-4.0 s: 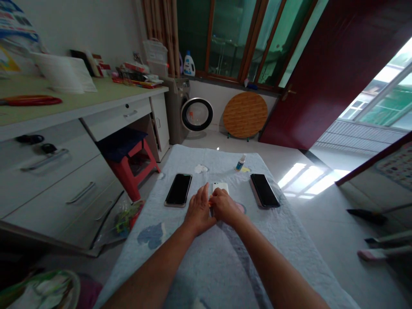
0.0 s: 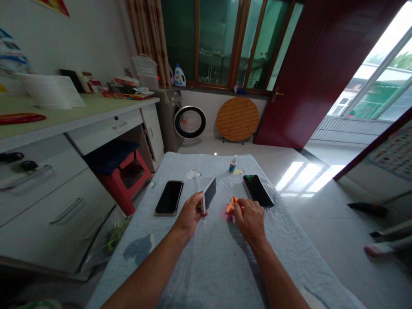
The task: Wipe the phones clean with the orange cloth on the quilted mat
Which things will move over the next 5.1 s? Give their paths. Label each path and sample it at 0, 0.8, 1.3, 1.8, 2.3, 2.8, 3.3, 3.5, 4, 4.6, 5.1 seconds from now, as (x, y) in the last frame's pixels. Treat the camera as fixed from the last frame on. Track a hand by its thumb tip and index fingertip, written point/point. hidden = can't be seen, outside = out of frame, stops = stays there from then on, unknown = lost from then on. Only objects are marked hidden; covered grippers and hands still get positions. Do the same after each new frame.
orange cloth: (231, 206) (234, 209) (236, 210) (236, 210) (236, 210) (228, 207) (226, 207) (224, 211) (224, 209) (228, 205) (218, 208)
white smartphone: (209, 195) (234, 192) (260, 187) stops
black smartphone: (169, 197) (169, 197) (169, 197) (169, 197) (174, 192) (172, 194) (174, 193) (191, 196) (205, 206) (211, 210) (214, 209)
left hand: (203, 194)/(206, 194) (233, 225)/(233, 200) (223, 224)/(226, 206) (220, 221)/(224, 207) (188, 193)/(183, 181) (177, 197)/(168, 187) (179, 198)/(171, 184) (193, 203)/(187, 187) (209, 219)/(204, 200) (212, 232)/(212, 206) (219, 231)/(213, 206)
right hand: (237, 204)/(236, 205) (230, 208)/(236, 189) (256, 195)/(266, 186) (255, 193)/(264, 186) (240, 200)/(242, 192) (232, 212)/(229, 202) (231, 210)/(223, 206) (230, 211)/(223, 212) (227, 208)/(225, 211) (231, 209)/(227, 207) (224, 208)/(220, 205)

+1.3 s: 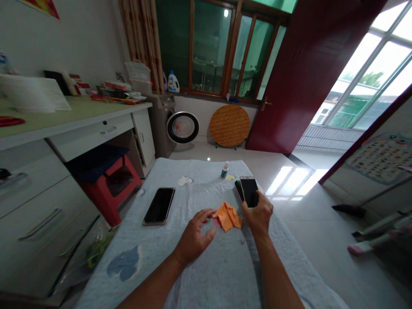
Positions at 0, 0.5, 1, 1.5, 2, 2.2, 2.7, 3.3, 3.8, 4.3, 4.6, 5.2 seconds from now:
orange cloth: (228, 216) (228, 216) (228, 216) (219, 213) (216, 214) (215, 217) (215, 216) (219, 211) (209, 214) (205, 220) (205, 216) (207, 221)
black smartphone: (160, 205) (160, 205) (165, 199) (162, 202) (165, 201) (182, 204) (196, 213) (202, 217) stops
left hand: (213, 230)/(217, 212) (211, 228)/(215, 213) (179, 201)/(174, 188) (167, 205)/(158, 195) (169, 206)/(161, 191) (183, 210)/(178, 194) (200, 227)/(196, 207) (203, 240)/(203, 213) (210, 239)/(205, 212) (208, 228)/(205, 215) (201, 217)/(204, 219) (201, 220)/(206, 206)
right hand: (246, 200)/(255, 191) (246, 198)/(254, 192) (231, 206)/(233, 198) (223, 218)/(220, 208) (223, 216)/(214, 212) (221, 217)/(214, 219) (218, 214)/(216, 218) (222, 215)/(218, 213) (215, 214)/(211, 212) (213, 219)/(211, 218) (213, 221)/(207, 220) (209, 221)/(204, 219)

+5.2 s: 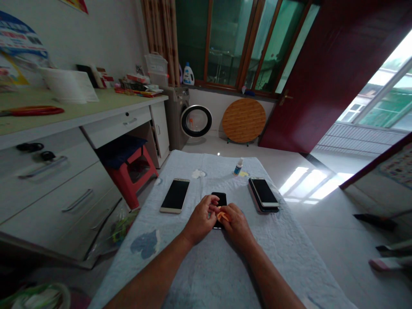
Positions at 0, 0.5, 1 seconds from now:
left hand: (215, 213)/(220, 201) (222, 235)/(218, 203) (219, 234)/(217, 205)
right hand: (223, 216)/(218, 213) (222, 221)/(219, 221) (227, 211)/(223, 211)

